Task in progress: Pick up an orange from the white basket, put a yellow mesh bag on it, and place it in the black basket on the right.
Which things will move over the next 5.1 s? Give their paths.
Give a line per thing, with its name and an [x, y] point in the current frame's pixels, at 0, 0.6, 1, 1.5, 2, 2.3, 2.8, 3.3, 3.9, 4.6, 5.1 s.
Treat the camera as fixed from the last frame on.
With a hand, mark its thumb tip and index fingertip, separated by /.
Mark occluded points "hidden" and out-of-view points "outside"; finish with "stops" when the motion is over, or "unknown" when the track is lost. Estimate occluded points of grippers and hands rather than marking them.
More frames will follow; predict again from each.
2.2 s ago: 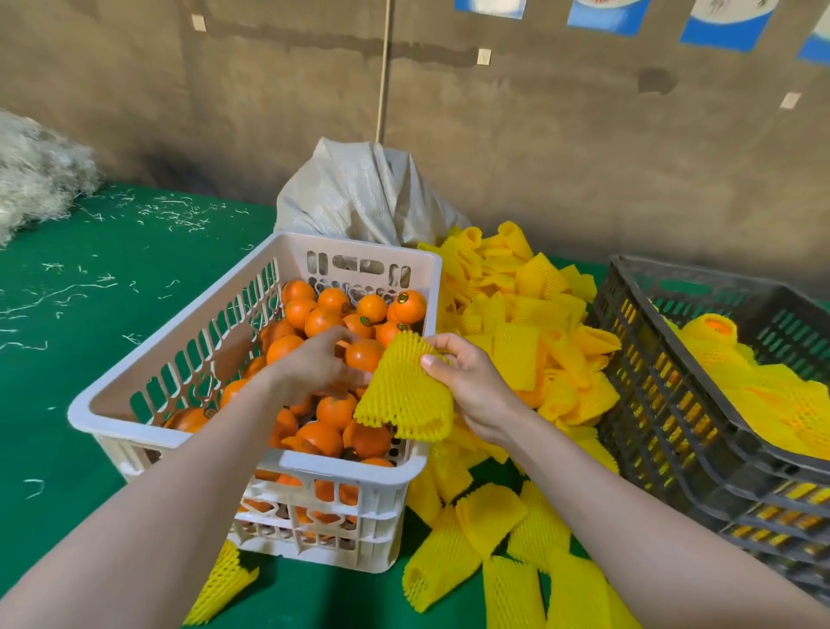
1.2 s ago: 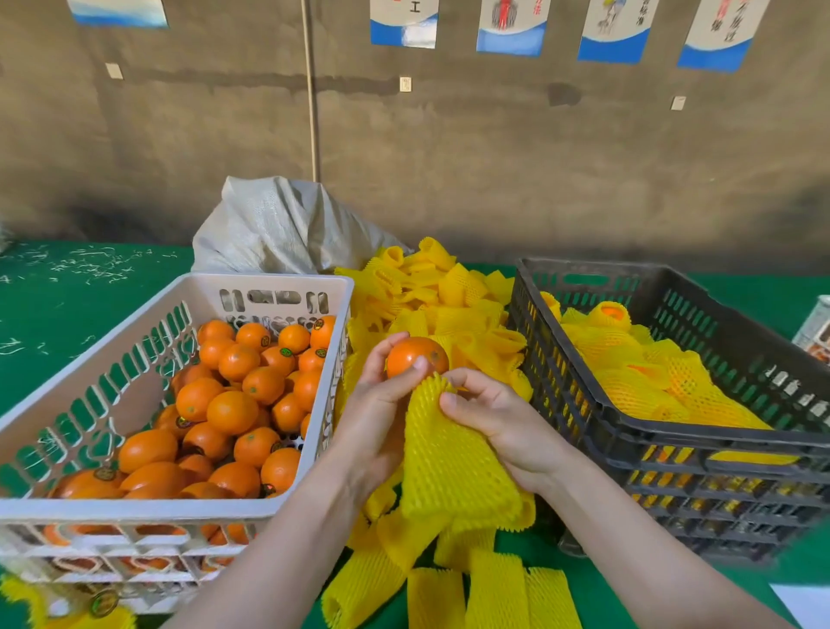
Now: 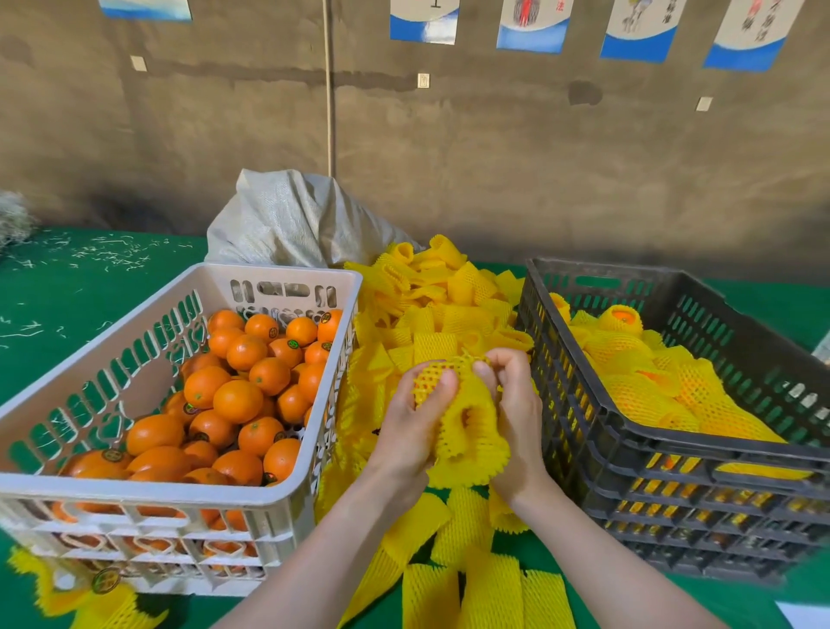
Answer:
orange: [444, 392] [459, 392] [468, 394] [473, 397] [465, 405] [462, 395] [447, 392] [476, 395] [704, 335] hidden hidden
yellow foam mesh sleeve: [460, 421] [474, 396] [481, 402] [475, 397] [466, 399] [462, 401] [447, 388] [476, 398] [702, 338] hidden hidden
left hand: [455, 375]/[458, 359] [422, 343]/[450, 344] [440, 347]/[441, 400] [424, 355]/[427, 396] [429, 349]/[426, 363] [449, 347]/[480, 363] [460, 363]/[441, 344] [450, 346]/[466, 354] [648, 349]/[656, 361] [667, 397]/[650, 404] [557, 365]/[558, 358]
right hand: [475, 359]/[478, 371] [473, 366]/[459, 364] [498, 366]/[472, 362] [483, 358]/[456, 358] [481, 349]/[454, 351] [483, 354]/[477, 365] [467, 382]/[454, 353] [455, 405]/[477, 356] [673, 329]/[712, 319] [664, 438]/[679, 411] [635, 356]/[638, 336]

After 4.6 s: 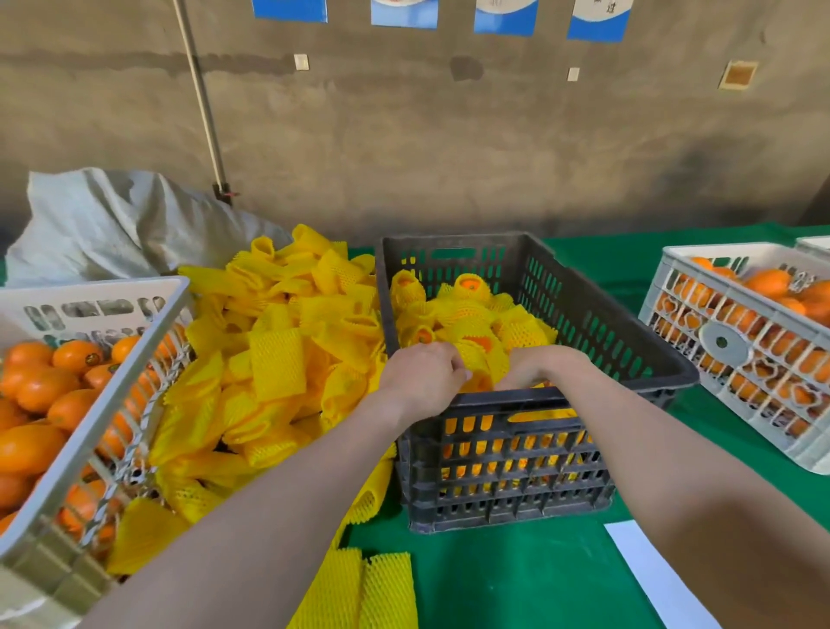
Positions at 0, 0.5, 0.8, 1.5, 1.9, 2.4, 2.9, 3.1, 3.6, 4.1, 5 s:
orange: [26, 449] [26, 449] [26, 449] [26, 449] [26, 449] [32, 429] [39, 409] [12, 357] [102, 348] [170, 354] [199, 411]
yellow foam mesh sleeve: [332, 591] [332, 591] [326, 609] [258, 506] [72, 429] [28, 467] [10, 457] [19, 453] [83, 455] [227, 431] [202, 433]
left hand: [468, 360]/[459, 369] [355, 347]/[356, 340] [254, 421]/[257, 418] [253, 494]/[216, 517] [42, 370]/[47, 365] outside [27, 407]/[33, 383] outside/[13, 337] [62, 345]/[122, 331] [162, 349]/[163, 313] [84, 394]/[206, 372]
right hand: [486, 398]/[510, 368] [397, 328]/[405, 307] [304, 537]/[314, 501] [246, 465]/[248, 447] [74, 349]/[95, 352] [9, 395]/[50, 393] [10, 384]/[33, 375] [29, 371]/[27, 381] [97, 380]/[76, 378] [192, 382]/[180, 373] [199, 360]/[201, 367]

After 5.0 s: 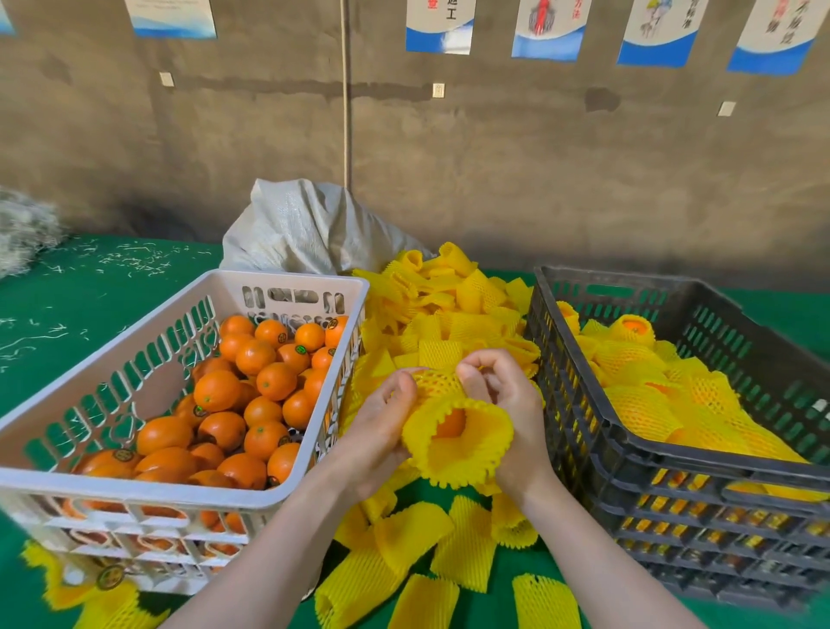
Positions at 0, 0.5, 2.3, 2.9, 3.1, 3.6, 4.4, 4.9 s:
orange: [441, 409] [434, 403] [438, 400] [444, 421] [447, 426] [461, 393] [457, 395] [453, 413]
yellow foam mesh sleeve: [454, 431] [442, 425] [438, 400] [447, 420] [450, 426] [465, 393] [457, 393] [452, 413]
left hand: [424, 382]/[448, 375] [400, 358]/[443, 366] [412, 344]/[449, 354] [415, 345]/[390, 396] [414, 354]/[395, 405] [422, 334]/[443, 383] [420, 342]/[457, 356] [441, 352]/[475, 364]
right hand: [455, 365]/[449, 370] [466, 353]/[435, 379] [471, 339]/[448, 366] [459, 369]/[439, 387] [455, 372]/[428, 383] [487, 354]/[461, 354] [494, 353]/[470, 354] [488, 346]/[475, 393]

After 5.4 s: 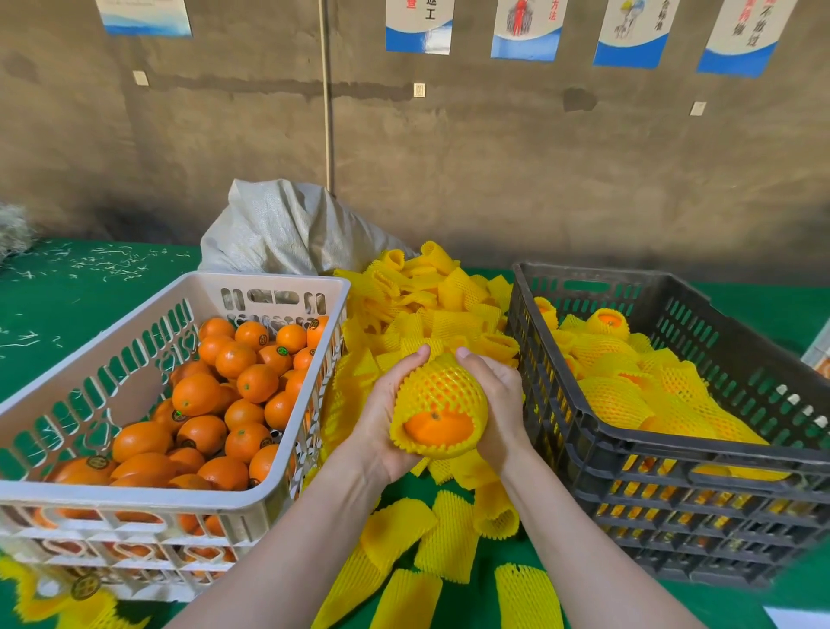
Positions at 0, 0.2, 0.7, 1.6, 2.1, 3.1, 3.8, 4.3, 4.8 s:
orange: [440, 410] [434, 404] [450, 397] [654, 343] hidden hidden hidden hidden hidden
yellow foam mesh sleeve: [440, 406] [434, 400] [450, 397] [652, 347] hidden hidden hidden hidden hidden
yellow foam mesh sleeve: [398, 529] [398, 529] [398, 529] hidden hidden [389, 535] [396, 401] [231, 401] [187, 415]
left hand: [432, 351]/[458, 364] [418, 346]/[432, 351] [413, 346]/[437, 370] [593, 365]/[610, 351] [595, 376]/[605, 360] [404, 424]/[406, 417] [390, 377]/[378, 362] [259, 342]/[247, 357] [188, 470]/[174, 457]
right hand: [456, 348]/[467, 382] [467, 348]/[427, 363] [433, 397]/[454, 352] [625, 357]/[654, 320] [628, 438]/[634, 433] [417, 548]/[393, 504] [407, 391]/[403, 365] [264, 336]/[270, 341] [217, 356]/[208, 370]

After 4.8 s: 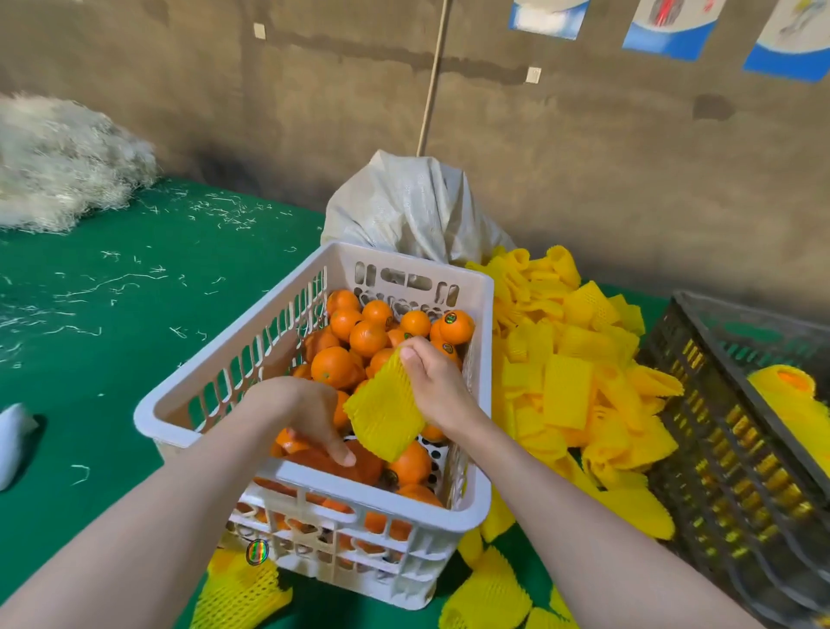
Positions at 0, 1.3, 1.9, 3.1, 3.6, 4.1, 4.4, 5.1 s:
orange: hidden [599, 390] [659, 421] [728, 463] [685, 462] [719, 479] [735, 485] [677, 473]
yellow foam mesh sleeve: [388, 409] [709, 457] [724, 469] [761, 466] [689, 468] [727, 484] [745, 490] [677, 478]
left hand: [352, 455]/[329, 435] [599, 389]/[595, 363] [665, 417]/[671, 389] [703, 388]/[759, 419] [663, 387]/[640, 449] [691, 408]/[650, 461] [690, 407]/[659, 456] [632, 392]/[645, 413]
right hand: [399, 346]/[392, 359] [686, 407]/[695, 405] [732, 399]/[722, 415] unknown

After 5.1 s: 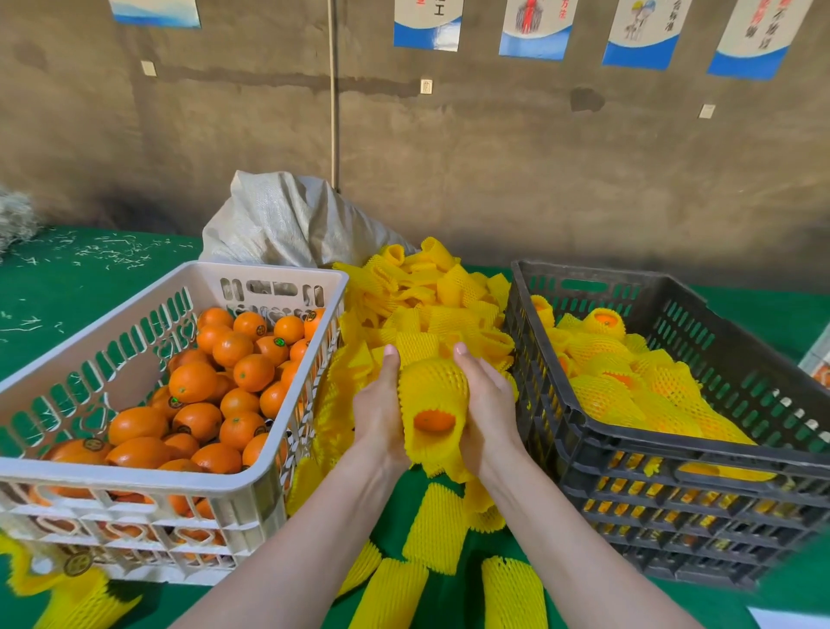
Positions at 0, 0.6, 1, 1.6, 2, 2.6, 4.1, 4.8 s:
orange: [433, 405] [439, 402] [441, 400] [443, 401] [457, 392] [620, 338] [709, 373] [709, 373]
yellow foam mesh sleeve: [433, 409] [440, 401] [442, 399] [441, 396] [457, 388] [620, 338] [697, 371] [697, 371]
left hand: [394, 344]/[410, 361] [400, 331]/[390, 374] [408, 326]/[414, 365] [465, 373]/[467, 382] [457, 339]/[456, 340] [583, 319]/[580, 309] [524, 316]/[534, 326] [324, 367]/[334, 363]
right hand: [451, 341]/[433, 351] [440, 364]/[435, 371] [441, 370]/[420, 373] [466, 342]/[473, 374] [475, 363]/[453, 345] [597, 320]/[636, 311] [545, 316]/[543, 295] [356, 476]/[363, 462]

